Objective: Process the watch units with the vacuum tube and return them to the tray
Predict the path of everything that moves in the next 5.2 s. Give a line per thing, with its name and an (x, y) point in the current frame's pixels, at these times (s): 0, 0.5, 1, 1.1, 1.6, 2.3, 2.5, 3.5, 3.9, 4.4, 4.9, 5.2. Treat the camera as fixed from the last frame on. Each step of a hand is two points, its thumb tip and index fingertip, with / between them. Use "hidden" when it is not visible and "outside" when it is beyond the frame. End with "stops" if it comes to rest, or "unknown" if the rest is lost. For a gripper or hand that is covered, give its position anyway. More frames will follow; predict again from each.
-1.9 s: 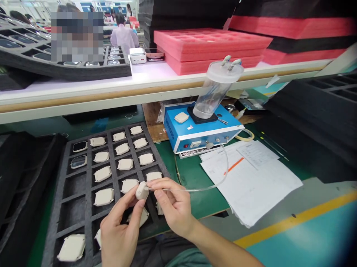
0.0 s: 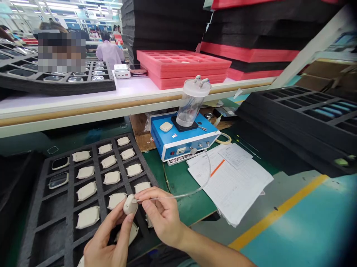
clear vacuum tube: (199, 190) (199, 190) (200, 190) (197, 190) (186, 208) (189, 206) (193, 206) (197, 197) (196, 196) (196, 196) (195, 196) (197, 192)
cream watch unit: (131, 205) (130, 205) (132, 204) (131, 206) (57, 254) (53, 247) stops
cream watch unit: (59, 180) (59, 180) (59, 180) (59, 180) (59, 180) (60, 192) (61, 188) (132, 210) stops
left hand: (130, 213)/(124, 201) (129, 214)/(124, 201) (130, 215)/(125, 201) (131, 214)/(125, 202) (44, 256)/(67, 232) (60, 190)/(54, 191) (67, 190)/(65, 184) (129, 218)/(129, 207) (129, 217)/(129, 206) (130, 217)/(130, 207) (130, 217)/(129, 206) (129, 215)/(126, 206)
right hand: (144, 201)/(135, 202) (144, 201)/(135, 203) (144, 202)/(135, 202) (144, 202)/(135, 204) (147, 211)/(143, 211) (146, 212)/(144, 211) (145, 213)/(141, 213) (148, 206)/(139, 207) (147, 205)/(139, 207) (147, 206)/(139, 207) (146, 204)/(139, 207) (145, 202)/(138, 205)

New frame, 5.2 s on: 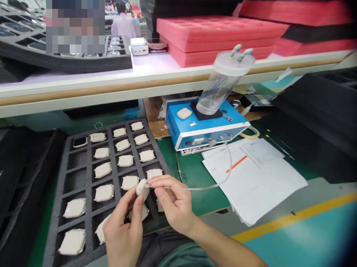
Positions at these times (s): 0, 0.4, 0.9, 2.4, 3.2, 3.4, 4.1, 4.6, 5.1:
clear vacuum tube: (216, 186) (217, 187) (217, 185) (217, 186) (209, 199) (201, 197) (215, 194) (214, 193) (212, 191)
cream watch unit: (142, 189) (142, 189) (143, 189) (142, 189) (84, 184) (78, 181) stops
cream watch unit: (80, 142) (80, 142) (80, 142) (80, 142) (80, 142) (83, 149) (143, 191) (132, 192) (137, 192)
left hand: (140, 196)/(138, 188) (140, 196)/(137, 187) (140, 196)/(138, 187) (139, 197)/(136, 187) (73, 184)/(84, 175) (74, 162)/(84, 156) (137, 199)/(137, 186) (135, 194)/(129, 186) (140, 195)/(133, 187)
right hand: (157, 187)/(150, 189) (158, 188)/(149, 189) (158, 188)/(149, 189) (158, 187)/(149, 188) (159, 197)/(154, 196) (155, 197)/(151, 197) (159, 191)/(152, 192) stops

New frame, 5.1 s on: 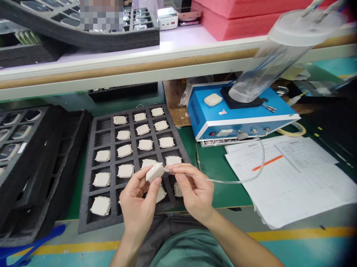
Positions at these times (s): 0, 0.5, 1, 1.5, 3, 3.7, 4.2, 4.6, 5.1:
clear vacuum tube: (243, 182) (242, 181) (244, 180) (245, 177) (244, 179) (247, 177) (247, 177) (243, 187) (204, 188)
cream watch unit: (155, 173) (155, 173) (156, 172) (155, 171) (155, 173) (153, 172) (153, 172) (129, 161) (114, 150)
left hand: (160, 175)/(153, 167) (160, 175)/(153, 167) (161, 177)/(153, 168) (161, 176)/(151, 168) (159, 177)/(153, 168) (159, 176)/(151, 167) (158, 176)/(150, 166) (122, 164)/(122, 152) (116, 154)/(113, 142)
right hand: (177, 175)/(171, 172) (177, 174)/(170, 172) (177, 173)/(170, 173) (177, 170)/(169, 170) (177, 173)/(169, 172) (176, 171)/(167, 171) (175, 171)/(167, 170) (177, 177)/(170, 178) (174, 184)/(173, 182)

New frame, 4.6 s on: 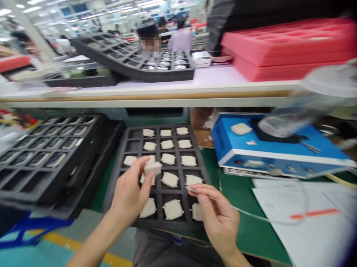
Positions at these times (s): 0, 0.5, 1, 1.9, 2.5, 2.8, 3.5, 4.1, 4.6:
clear vacuum tube: (273, 221) (227, 212) (224, 214) (272, 215) (266, 211) stops
cream watch unit: (153, 168) (141, 155) (132, 145) stops
cream watch unit: (55, 160) (55, 160) (56, 168) (171, 182) (173, 184) stops
left hand: (149, 169)/(150, 158) (141, 160)/(139, 148) (60, 160)/(52, 155) (178, 184)/(169, 175) (180, 186)/(170, 177) stops
right hand: (198, 194)/(191, 192) (194, 200)/(193, 199) (191, 203)/(191, 201) (198, 192)/(190, 188) stops

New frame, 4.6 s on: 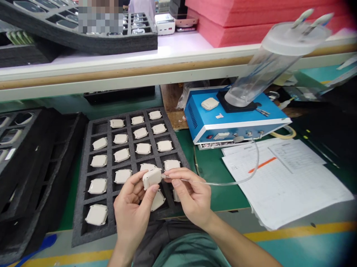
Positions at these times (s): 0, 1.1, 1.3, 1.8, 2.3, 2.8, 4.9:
clear vacuum tube: (238, 182) (243, 181) (242, 181) (246, 179) (240, 184) (248, 180) hidden
cream watch unit: (98, 186) (98, 186) (98, 186) (98, 186) (98, 186) (98, 186) outside
cream watch unit: (99, 161) (99, 161) (99, 161) (99, 161) (99, 161) (99, 161) (101, 212)
cream watch unit: (100, 143) (100, 143) (100, 143) (100, 143) (100, 143) (100, 143) (112, 131)
black foam tray of cream watches: (133, 165) (133, 165) (133, 165) (133, 165) (133, 165) (133, 165) (218, 211)

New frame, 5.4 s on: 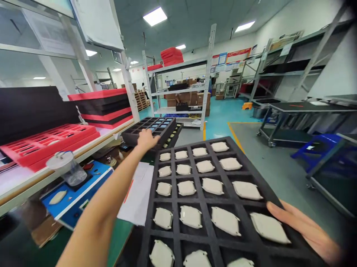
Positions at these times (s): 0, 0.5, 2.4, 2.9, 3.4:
black foam tray of blue watches: (151, 128) (147, 117) hidden hidden hidden
left hand: (155, 135)/(151, 133) (152, 119)/(150, 115) unknown

